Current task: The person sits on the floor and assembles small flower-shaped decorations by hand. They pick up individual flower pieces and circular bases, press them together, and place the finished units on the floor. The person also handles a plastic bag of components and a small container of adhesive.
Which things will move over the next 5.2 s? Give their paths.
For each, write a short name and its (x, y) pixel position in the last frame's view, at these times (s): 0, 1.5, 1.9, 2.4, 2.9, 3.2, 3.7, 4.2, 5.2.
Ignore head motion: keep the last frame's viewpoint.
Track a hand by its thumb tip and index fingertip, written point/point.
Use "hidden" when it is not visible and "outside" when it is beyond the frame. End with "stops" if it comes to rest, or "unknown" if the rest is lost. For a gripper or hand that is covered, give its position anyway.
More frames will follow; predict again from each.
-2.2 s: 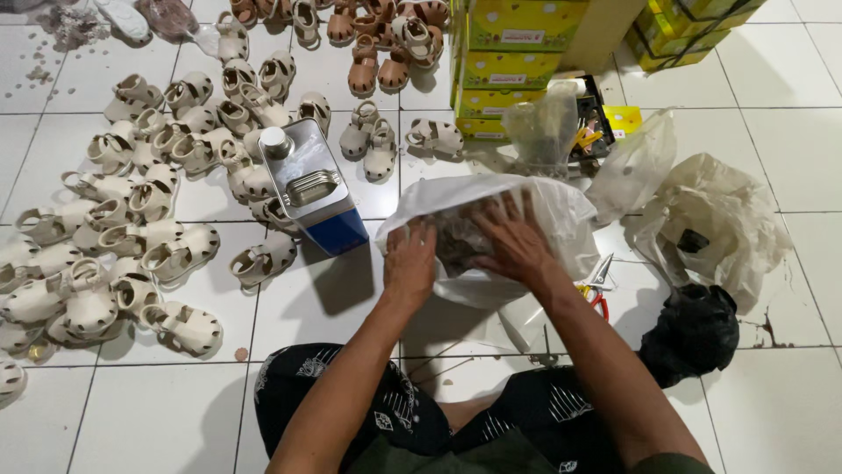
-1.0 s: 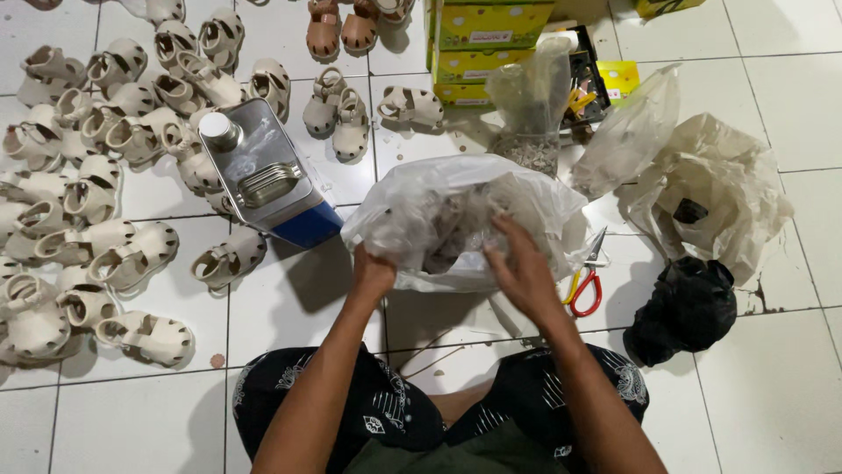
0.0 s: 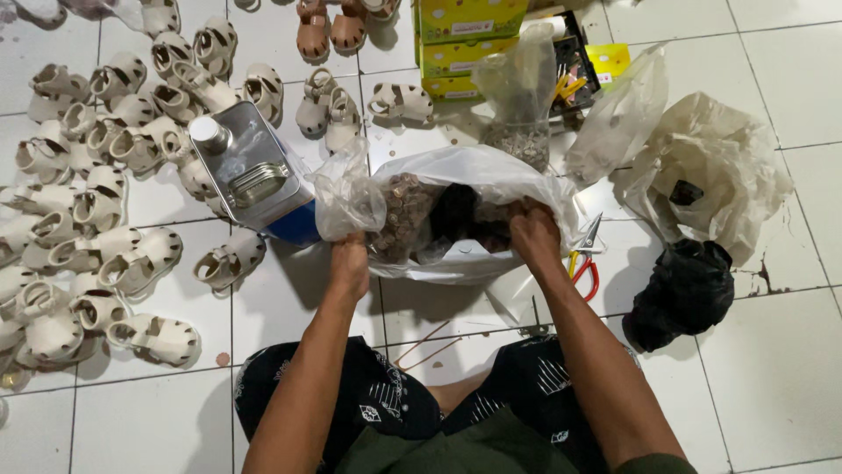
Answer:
clear bag of round beige bases: hidden (458, 223) (460, 244) (460, 249) (410, 225) (405, 231) (299, 265) (357, 285) (327, 346)
clear bag of pinkish-brown pieces: (388, 211) (447, 360) (447, 360) (447, 360) (443, 350) (414, 337) (522, 308) (445, 205) (445, 205)
left hand: (361, 206)/(346, 196) (476, 267)/(476, 258) (471, 326)/(478, 301) (446, 232)/(432, 190) (353, 211)/(372, 200) (342, 217)/(364, 209) (217, 261)/(269, 236) (278, 277)/(319, 261) (306, 362)/(287, 317)
right hand: (516, 199)/(515, 201) (487, 269)/(487, 241) (475, 284)/(490, 235) (479, 233)/(481, 205) (464, 379)/(463, 329) (447, 359)/(445, 314) (529, 322)/(531, 267) (453, 288)/(450, 258) (313, 331)/(294, 304)

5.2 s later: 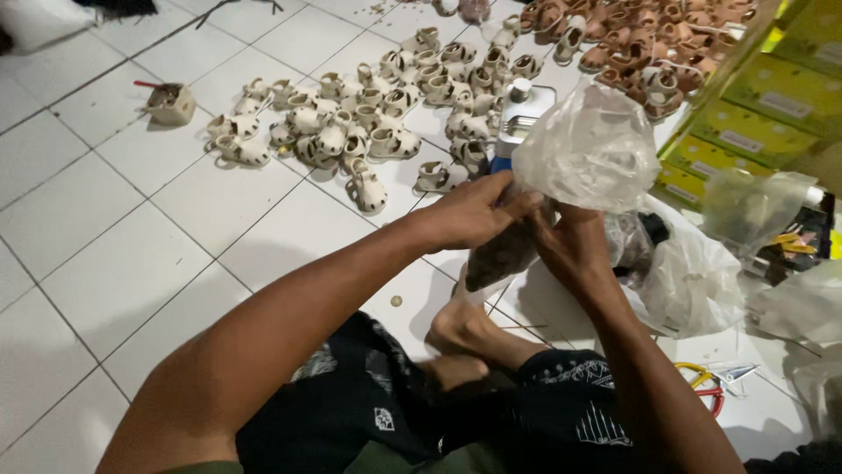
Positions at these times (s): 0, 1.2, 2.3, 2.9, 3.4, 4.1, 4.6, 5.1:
clear bag of round beige bases: (533, 217) (385, 40) outside outside outside outside outside outside
left hand: (539, 199)/(519, 188) (338, 28)/(349, 36) outside outside outside outside outside outside
right hand: (532, 204)/(534, 181) (381, 38)/(377, 20) outside outside outside outside outside outside

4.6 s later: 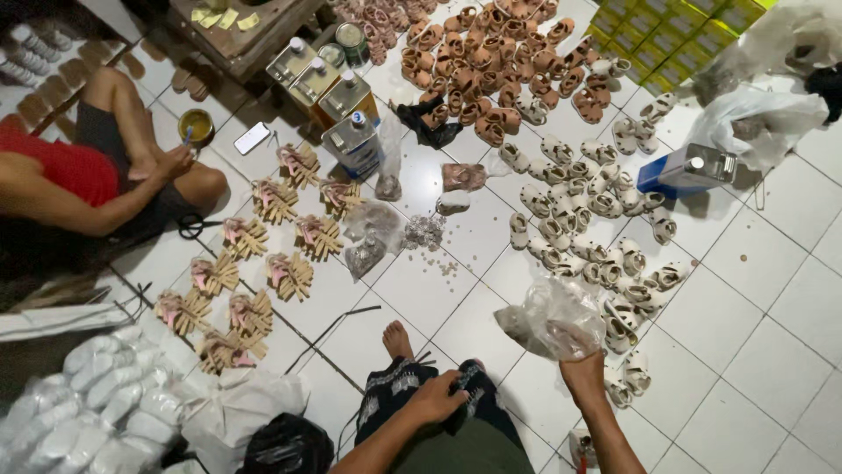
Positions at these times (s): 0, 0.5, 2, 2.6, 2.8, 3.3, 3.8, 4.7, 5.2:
clear bag of round beige bases: (542, 325) (502, 243) (498, 239) (498, 239) (498, 239) (498, 239) (498, 239) (501, 279) (503, 285)
left hand: (474, 391)/(465, 367) (447, 303)/(442, 291) (437, 271)/(435, 259) (450, 364)/(449, 356) (451, 393)/(453, 386) (455, 299)/(456, 286) (439, 296)/(441, 272) (498, 266)/(508, 272) (486, 275)/(493, 273)
right hand: (550, 331)/(549, 317) (502, 241)/(504, 236) (453, 266)/(459, 262) (435, 350)/(437, 344) (441, 354)/(434, 348) (450, 333)/(452, 321) (431, 272)/(442, 250) (520, 288)/(534, 281) (504, 285)/(512, 277)

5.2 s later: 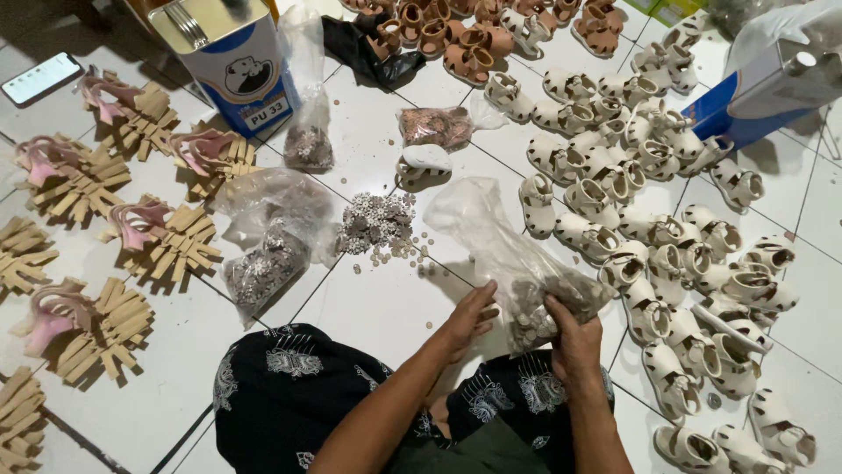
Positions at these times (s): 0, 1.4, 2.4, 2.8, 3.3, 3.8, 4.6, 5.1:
clear bag of round beige bases: (533, 290) (535, 261) (529, 283) (524, 284) (526, 286) (521, 289) (510, 288) (481, 278)
left hand: (501, 270)/(502, 275) (461, 272)/(462, 287) (491, 260)/(498, 264) (490, 265)/(503, 264) (488, 267)/(498, 263) (477, 259)/(503, 261) (485, 280)/(493, 262) (501, 291)/(484, 257)
right hand: (543, 284)/(552, 268) (547, 246)/(557, 238) (552, 280)/(559, 274) (552, 285)/(561, 283) (554, 290)/(564, 284) (542, 296)/(554, 281) (503, 304)/(533, 273) (498, 286)/(495, 267)

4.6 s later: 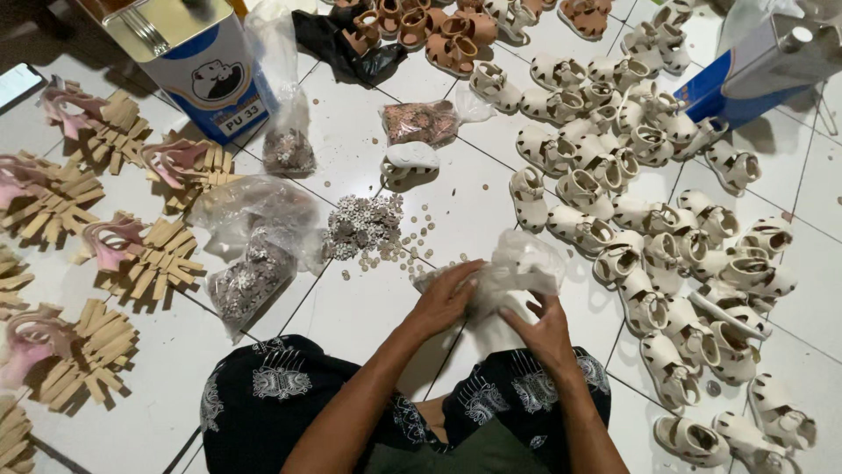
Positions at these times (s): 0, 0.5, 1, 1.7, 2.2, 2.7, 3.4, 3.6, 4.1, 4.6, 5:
clear bag of round beige bases: (507, 283) (477, 275) (247, 270) (116, 359) (124, 350) stops
cream toddler sandal with white sole: (410, 166) (410, 166) (410, 166) (410, 166) (410, 166) (410, 166) (410, 166) (401, 163) (485, 129) stops
left hand: (480, 279)/(488, 259) (496, 290)/(478, 255) (221, 274)/(218, 260) (92, 347)/outside (425, 327)/(372, 292) (437, 276)/(415, 243) (425, 277)/(406, 241) (425, 275)/(406, 238) (426, 278)/(406, 243) (424, 278)/(404, 244) (419, 269)/(402, 238)
right hand: (500, 302)/(529, 269) (494, 285)/(490, 265) (419, 343)/(419, 327) (365, 297)/(356, 264) (488, 269)/(533, 259) (528, 280)/(574, 294) (416, 190)/(432, 150) (415, 153)/(409, 121) (388, 172)/(387, 158) (395, 201)/(386, 175) (432, 284)/(437, 252)

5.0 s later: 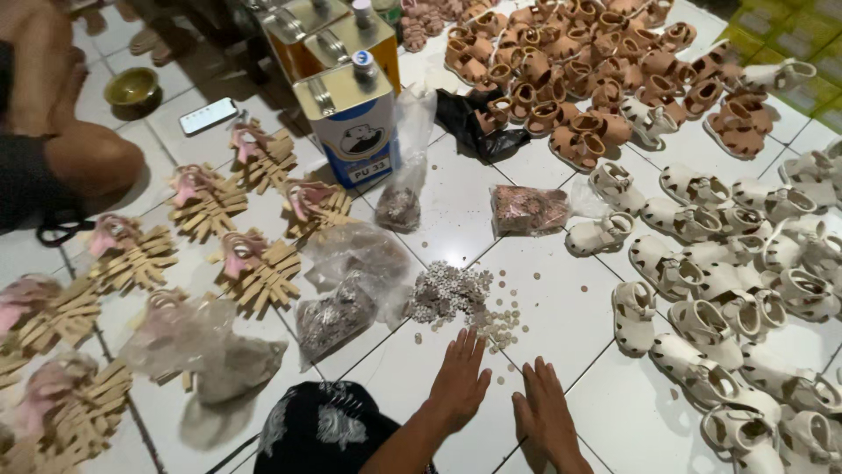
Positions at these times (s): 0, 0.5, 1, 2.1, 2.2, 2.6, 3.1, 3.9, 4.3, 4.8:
small white adhesive jar: hidden hidden hidden hidden hidden hidden (451, 83) (527, 235) (546, 408) (530, 417)
round white jar lid: hidden hidden hidden hidden hidden hidden (453, 74) (519, 220) (553, 397) (539, 406)
left hand: (497, 364)/(487, 325) (497, 350)/(526, 338) (375, 189)/(365, 162) (341, 148)/(337, 104) (364, 170)/(359, 131) (450, 217)/(446, 200) (462, 86)/(443, 68) (526, 243)/(514, 182) (566, 441)/(543, 361) (553, 438)/(541, 374)
right hand: (507, 383)/(520, 349) (491, 415)/(498, 345) (477, 425)/(493, 366) (490, 397)/(494, 359) (491, 406)/(494, 371) (501, 282)/(504, 298) (498, 281)/(505, 297) (507, 256)/(502, 263) (559, 376)/(554, 369) (527, 419)/(551, 374)

